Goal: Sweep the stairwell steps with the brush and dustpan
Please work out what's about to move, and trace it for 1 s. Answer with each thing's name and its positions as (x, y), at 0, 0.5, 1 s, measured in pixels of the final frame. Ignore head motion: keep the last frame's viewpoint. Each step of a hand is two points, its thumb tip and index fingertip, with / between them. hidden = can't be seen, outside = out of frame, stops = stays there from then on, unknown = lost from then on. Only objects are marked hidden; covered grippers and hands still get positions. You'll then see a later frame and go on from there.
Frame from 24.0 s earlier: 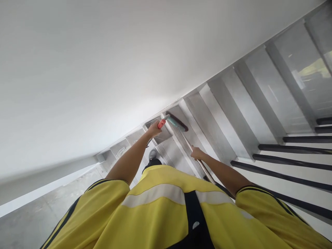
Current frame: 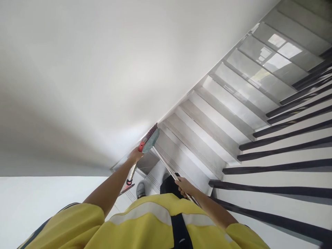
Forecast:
long-handled broom with teal head: (169, 168) (182, 149) (156, 170)
red-handled scraper: (133, 168) (133, 172) (128, 176)
left hand: (143, 156)/(142, 152) (140, 161)/(138, 158) (132, 164)/(129, 162)
right hand: (175, 182)/(175, 183) (183, 158)/(184, 160) (163, 180)/(162, 181)

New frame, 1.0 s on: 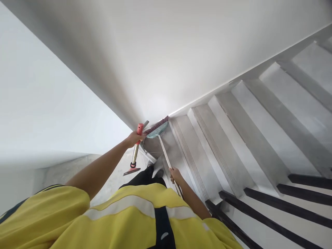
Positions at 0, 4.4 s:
long-handled broom with teal head: (166, 156) (177, 151)
metal dustpan with long handle: (153, 146) (163, 152)
red-handled scraper: (136, 150) (130, 162)
left hand: (142, 139)/(140, 137) (140, 156)/(137, 152)
right hand: (170, 169)/(168, 170) (175, 154)/(175, 155)

